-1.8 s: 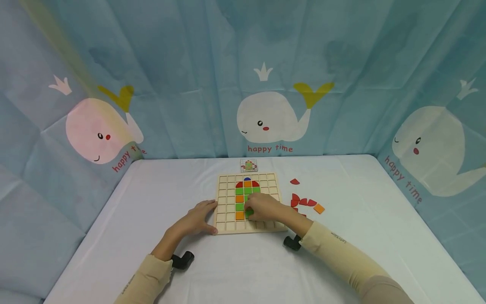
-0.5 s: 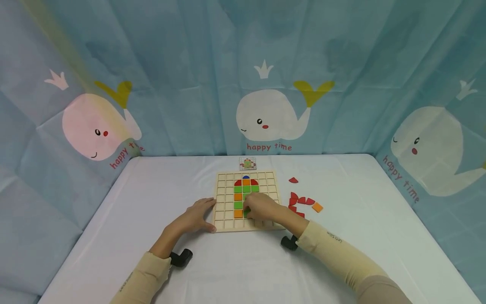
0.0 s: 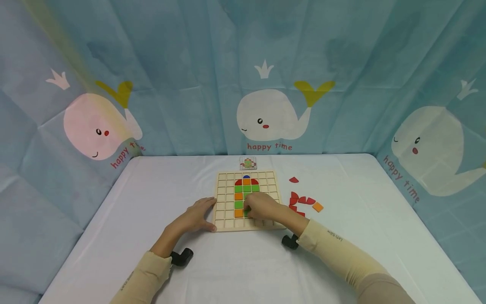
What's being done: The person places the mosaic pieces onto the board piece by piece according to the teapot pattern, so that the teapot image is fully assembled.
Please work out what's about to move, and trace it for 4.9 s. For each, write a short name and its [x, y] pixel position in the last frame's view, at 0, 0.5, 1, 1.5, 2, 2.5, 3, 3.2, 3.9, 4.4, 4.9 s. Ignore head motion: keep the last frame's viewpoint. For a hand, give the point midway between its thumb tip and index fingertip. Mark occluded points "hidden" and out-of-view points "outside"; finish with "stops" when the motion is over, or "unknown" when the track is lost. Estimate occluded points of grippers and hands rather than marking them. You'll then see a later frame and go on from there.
orange square tile: [317, 207] [317, 207] [317, 207] [316, 207] [315, 206] [316, 206] [317, 207] [315, 206] [294, 203] [281, 204] [267, 205]
right hand: [240, 215] [241, 215] [257, 206] [295, 202] [313, 209] [314, 210] [313, 210] [311, 209] [292, 207] [276, 207] [262, 209]

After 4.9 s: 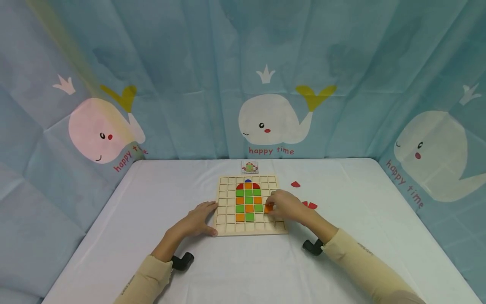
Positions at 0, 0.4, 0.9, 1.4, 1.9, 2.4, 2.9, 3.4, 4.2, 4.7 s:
orange square tile: [269, 209] [262, 213] [259, 216] stops
right hand: [263, 213] [255, 217] [252, 220] [252, 221] [270, 196] [289, 186] [292, 188] [291, 190] [292, 190] [287, 188]

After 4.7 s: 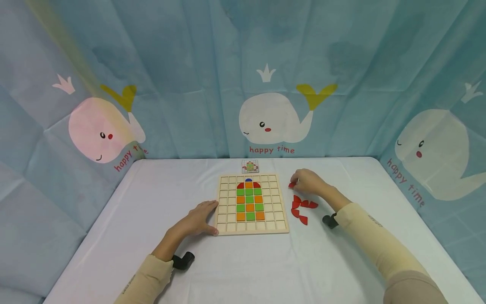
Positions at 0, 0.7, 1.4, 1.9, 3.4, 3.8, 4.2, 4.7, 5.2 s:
red quarter-circle tile: [292, 186] [274, 182] [255, 184] [238, 189] [223, 201] stops
right hand: [288, 187] [270, 184] [250, 187] [233, 191] [220, 203] [233, 198] [264, 195] [289, 198] [292, 196]

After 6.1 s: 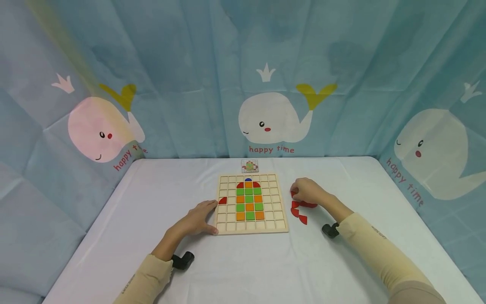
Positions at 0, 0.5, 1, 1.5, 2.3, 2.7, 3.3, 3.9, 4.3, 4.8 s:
red quarter-circle tile: [293, 194] [292, 192] [278, 189] [263, 186] [243, 188] [235, 191] [230, 195] [229, 199] stops
right hand: [288, 196] [286, 195] [272, 192] [256, 190] [236, 193] [229, 198] [224, 202] [224, 203] [228, 198] [262, 195]

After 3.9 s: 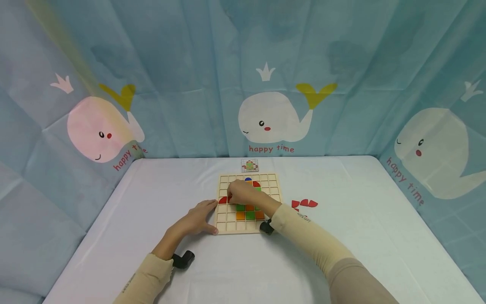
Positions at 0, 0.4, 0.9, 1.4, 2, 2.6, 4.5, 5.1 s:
right hand: [224, 203] [228, 198] [262, 194] [300, 201] [307, 206] [308, 207] [311, 206] [313, 205]

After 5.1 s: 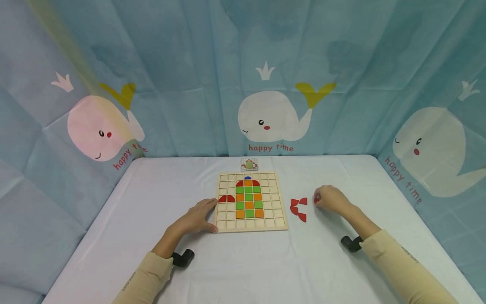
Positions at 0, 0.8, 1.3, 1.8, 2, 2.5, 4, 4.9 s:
red quarter-circle tile: [317, 199] [312, 197] [295, 195] [280, 192] [275, 192] [260, 191] [230, 203] [231, 205]
right hand: [312, 203] [307, 201] [292, 197] [275, 195] [269, 195] [255, 195] [225, 208] [232, 203]

